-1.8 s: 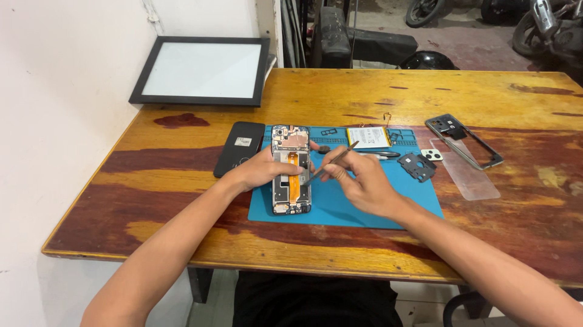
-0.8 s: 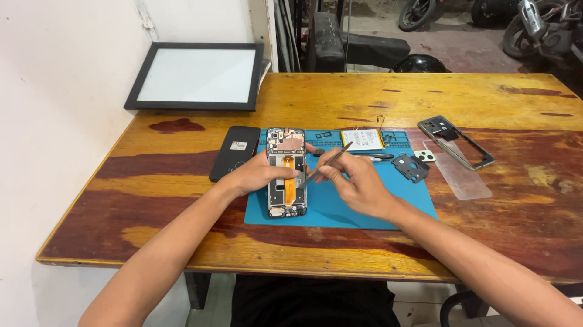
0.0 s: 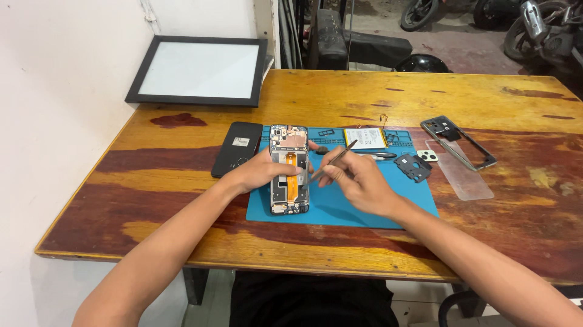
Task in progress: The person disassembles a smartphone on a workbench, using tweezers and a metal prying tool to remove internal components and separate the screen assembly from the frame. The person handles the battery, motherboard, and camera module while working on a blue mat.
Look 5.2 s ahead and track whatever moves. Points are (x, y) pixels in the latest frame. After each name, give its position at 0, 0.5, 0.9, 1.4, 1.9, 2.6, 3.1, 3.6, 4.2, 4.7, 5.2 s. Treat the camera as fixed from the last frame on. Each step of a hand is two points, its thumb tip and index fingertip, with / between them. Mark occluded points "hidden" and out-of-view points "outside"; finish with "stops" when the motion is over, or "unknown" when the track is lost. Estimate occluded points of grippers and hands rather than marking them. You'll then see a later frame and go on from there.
metal prying tool: (330, 163) (332, 159) (331, 162) (329, 158) (328, 167) (327, 167) (330, 162) (329, 165) (338, 154) (334, 157) (332, 160)

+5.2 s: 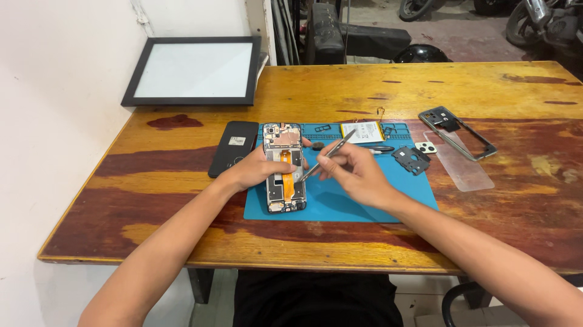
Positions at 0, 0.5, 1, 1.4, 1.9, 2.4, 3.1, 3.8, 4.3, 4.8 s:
metal prying tool: (327, 156) (310, 176) (316, 187) (316, 189) (298, 205) (295, 206) (298, 204) (332, 174) (336, 146) (335, 147)
left hand: (294, 168)/(307, 144) (296, 168)/(309, 145) (296, 165)/(309, 145) (295, 148)/(310, 145) (294, 147)/(311, 146) (293, 147)/(310, 147) (294, 147)/(309, 148) (296, 149)/(310, 146) stops
right hand: (322, 161)/(318, 159) (316, 179)/(303, 172) (319, 196)/(307, 187) (319, 198)/(306, 189) (306, 221)/(293, 205) (307, 220)/(293, 203) (309, 217)/(295, 200) (324, 178)/(319, 167) (340, 143)/(332, 149) (340, 140)/(333, 147)

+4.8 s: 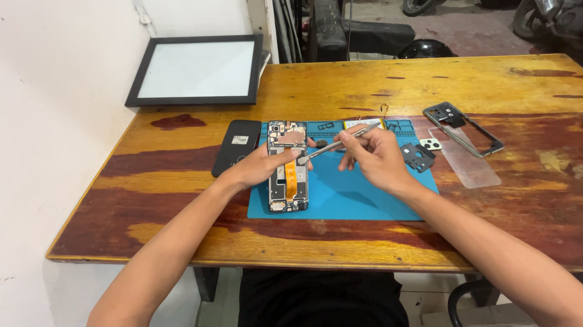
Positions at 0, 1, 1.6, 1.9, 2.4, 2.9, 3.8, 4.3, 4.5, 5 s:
metal prying tool: (339, 143) (339, 143) (336, 145) (336, 146) (339, 138) (337, 141) (350, 133) (324, 141) (313, 125) (318, 126)
right hand: (344, 135)/(336, 143) (341, 138)/(334, 139) (341, 141)/(333, 139) (339, 141)/(332, 142) (348, 129)/(339, 136) (343, 135)/(334, 141) (355, 125)/(349, 128) (326, 133)/(327, 136) (311, 120)/(310, 123) (318, 116)/(317, 124)

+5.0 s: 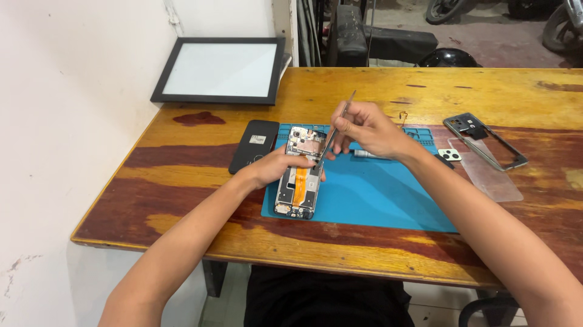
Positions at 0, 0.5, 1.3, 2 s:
right hand: (337, 120)/(335, 128) (333, 121)/(331, 130) (331, 123)/(330, 133) (329, 129)/(328, 139)

